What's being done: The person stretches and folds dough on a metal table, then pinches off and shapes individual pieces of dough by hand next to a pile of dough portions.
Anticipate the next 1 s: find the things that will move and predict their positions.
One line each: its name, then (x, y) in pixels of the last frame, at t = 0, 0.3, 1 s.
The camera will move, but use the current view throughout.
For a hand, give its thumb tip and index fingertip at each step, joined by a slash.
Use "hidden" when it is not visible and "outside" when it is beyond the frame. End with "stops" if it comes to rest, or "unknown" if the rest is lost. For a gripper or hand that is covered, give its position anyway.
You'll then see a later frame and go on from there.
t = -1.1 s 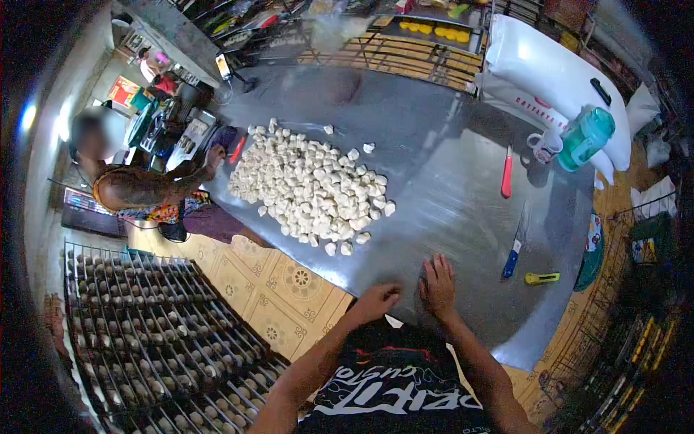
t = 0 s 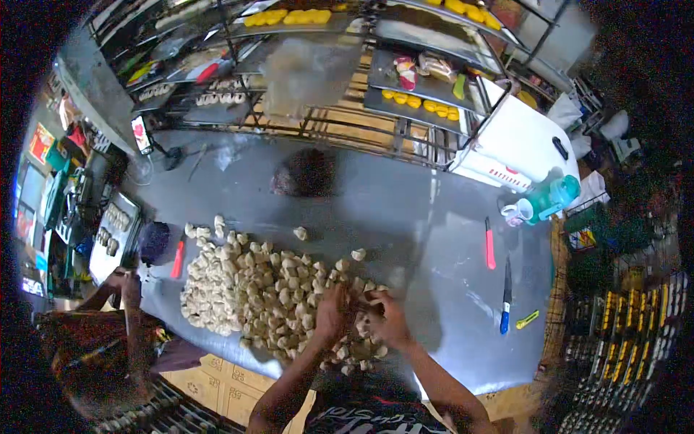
small pale dough piece: (365, 303) (395, 295) (375, 276)
left hand: (357, 300)/(357, 284) (332, 269)/(329, 255) (306, 182)/(296, 149)
right hand: (372, 309)/(372, 291) (400, 303)/(399, 291) (380, 283)/(376, 272)

